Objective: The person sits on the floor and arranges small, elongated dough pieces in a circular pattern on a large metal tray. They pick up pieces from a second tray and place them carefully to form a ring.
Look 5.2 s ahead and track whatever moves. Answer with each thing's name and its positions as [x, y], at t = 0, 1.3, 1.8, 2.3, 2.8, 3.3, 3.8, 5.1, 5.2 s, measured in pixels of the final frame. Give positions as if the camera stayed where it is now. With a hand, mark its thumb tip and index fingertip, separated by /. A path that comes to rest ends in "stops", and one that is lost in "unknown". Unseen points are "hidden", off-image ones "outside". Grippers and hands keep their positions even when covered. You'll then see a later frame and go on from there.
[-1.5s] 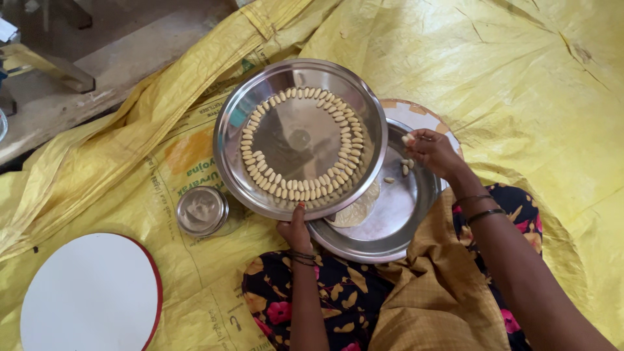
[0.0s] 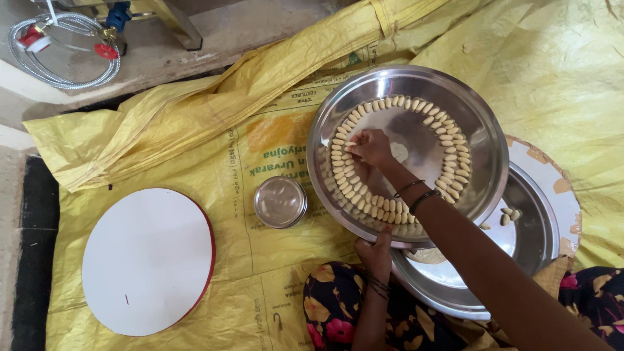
right hand: [348, 146]/[352, 142] [354, 143]/[355, 141] [351, 148]/[353, 144] [356, 140]/[354, 139] [352, 145]/[350, 139] [358, 148]/[355, 145] [383, 145]/[380, 141] [503, 226]/[505, 223] [500, 229]/[502, 228]

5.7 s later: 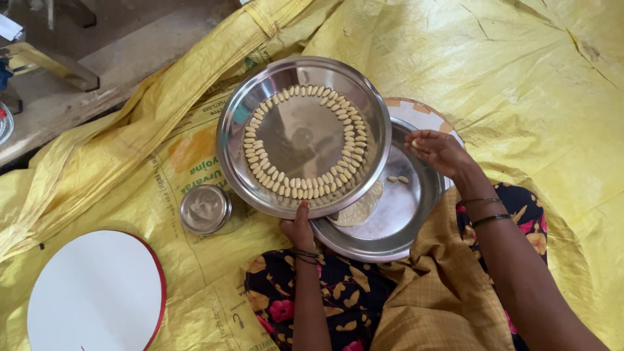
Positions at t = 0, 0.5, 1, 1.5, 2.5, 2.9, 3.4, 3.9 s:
small bunch of elongated dough pieces: [415, 143] [345, 136] [299, 140] [275, 136] [262, 127] [262, 128] [271, 125] [258, 124]
right hand: [418, 141]/[413, 137] [359, 136]/[345, 133] [302, 136]/[305, 142] [280, 136]/[277, 134] [266, 129]/[268, 129] [264, 131]/[265, 129] [278, 127]/[273, 123] [265, 124]/[262, 122]

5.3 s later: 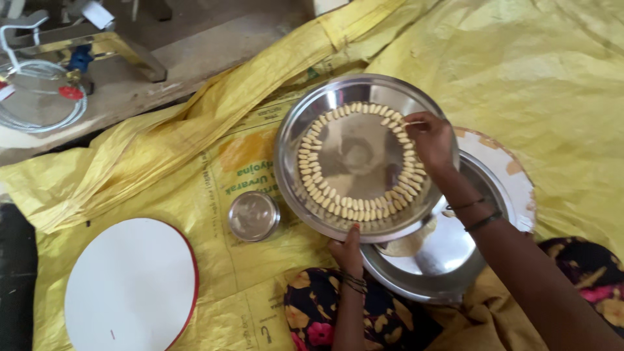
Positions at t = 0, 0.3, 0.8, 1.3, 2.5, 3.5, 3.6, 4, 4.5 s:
round steel tray with a ring of dough pieces: [364, 157] [364, 158] [374, 159] [377, 162] [323, 131] stops
pair of elongated dough pieces: [449, 212] [449, 212] [463, 218] [468, 206] hidden hidden hidden hidden hidden
left hand: [354, 226]/[349, 223] [352, 226]/[347, 223] [357, 226]/[352, 220] [360, 226]/[357, 221] [326, 183]/[316, 182] [375, 202]/[346, 190] [394, 213]/[367, 192] [428, 219]/[381, 184] [434, 210]/[410, 189]
right hand: [409, 130]/[407, 124] [458, 172]/[461, 167] [458, 223]/[454, 213] [459, 207]/[460, 195] [440, 194]/[446, 188] [450, 194]/[443, 186] [451, 194]/[445, 186] [453, 194]/[449, 183] [453, 195]/[451, 185]

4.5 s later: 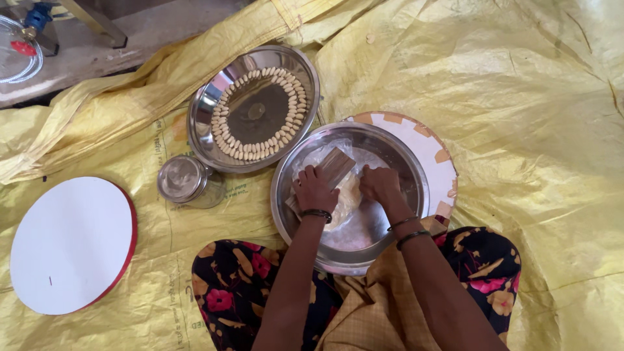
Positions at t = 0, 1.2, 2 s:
ridged wooden board: [321, 181] [251, 200] [260, 212]
left hand: [337, 192]/[318, 170] [263, 201]/[238, 195] [309, 183]/[305, 178]

